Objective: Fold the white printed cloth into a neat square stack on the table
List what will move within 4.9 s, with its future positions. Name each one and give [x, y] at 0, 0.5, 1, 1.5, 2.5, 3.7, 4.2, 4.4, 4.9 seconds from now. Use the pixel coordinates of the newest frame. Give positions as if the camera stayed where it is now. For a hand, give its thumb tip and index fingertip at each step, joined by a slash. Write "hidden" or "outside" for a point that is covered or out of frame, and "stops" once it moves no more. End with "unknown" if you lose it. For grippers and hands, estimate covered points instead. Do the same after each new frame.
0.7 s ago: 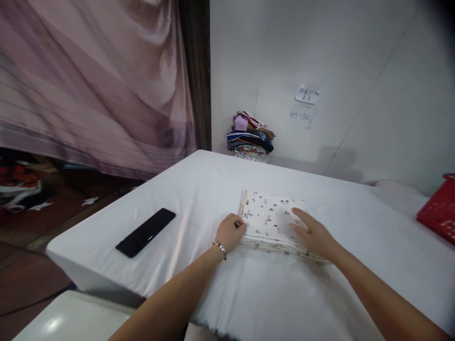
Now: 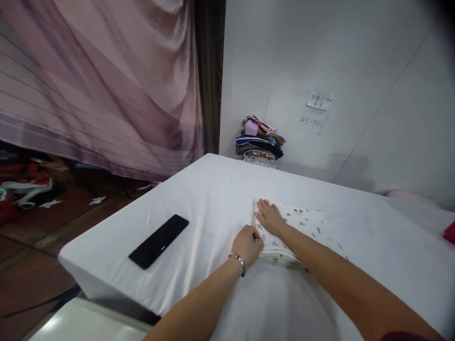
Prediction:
left hand: [258, 241]/[258, 240] [258, 237]/[256, 228] [260, 234]/[256, 223] [264, 233]/[257, 221] [277, 246]/[276, 243] [291, 256]/[288, 257] [288, 255]/[288, 256] [290, 251]/[288, 254] [289, 250]/[288, 252]
right hand: [257, 214]/[258, 203] [275, 210]/[275, 201] [339, 236]/[337, 235] [359, 268]/[355, 253] [325, 257]/[319, 253] [327, 268]/[322, 269] [335, 273]/[329, 270] [340, 271]/[332, 268] [343, 267]/[334, 268]

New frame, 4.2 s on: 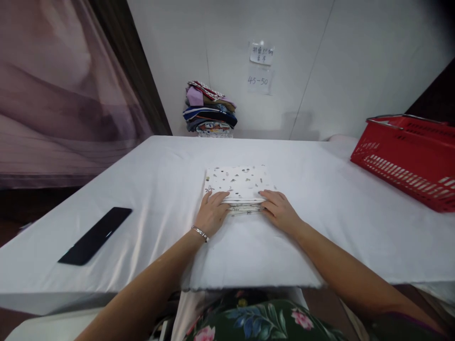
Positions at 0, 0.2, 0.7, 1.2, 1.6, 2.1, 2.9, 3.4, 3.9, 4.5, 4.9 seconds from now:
left hand: [228, 209]/[230, 210] [229, 206]/[230, 208] [229, 205]/[230, 207] [224, 209]/[232, 212] [233, 209]/[234, 210] [234, 208]/[233, 210] [233, 208]/[232, 211] [233, 209]/[232, 210] [232, 210]/[235, 212] [231, 195]/[231, 192] [228, 198]/[230, 195]
right hand: [264, 210]/[261, 209] [269, 207]/[265, 207] [270, 204]/[265, 206] [269, 205]/[262, 208] [264, 207]/[261, 208] [265, 206]/[262, 209] [263, 211]/[261, 209] [265, 208]/[261, 209] [263, 213]/[260, 203] [254, 187]/[247, 181] [246, 183]/[244, 175]

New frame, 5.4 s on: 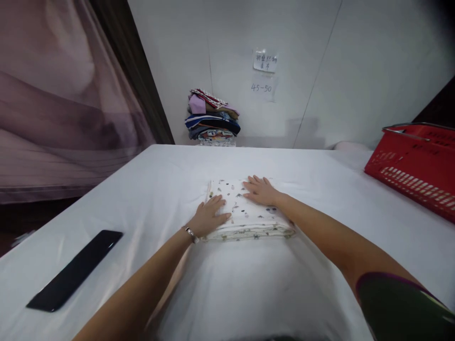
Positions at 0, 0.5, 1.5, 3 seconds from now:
left hand: [230, 213]/[227, 200] [229, 207]/[224, 194] [230, 230]/[232, 214] [207, 238]/[211, 222]
right hand: [244, 197]/[241, 184] [239, 199]/[236, 186] [283, 216]/[270, 210] [278, 246]/[270, 223]

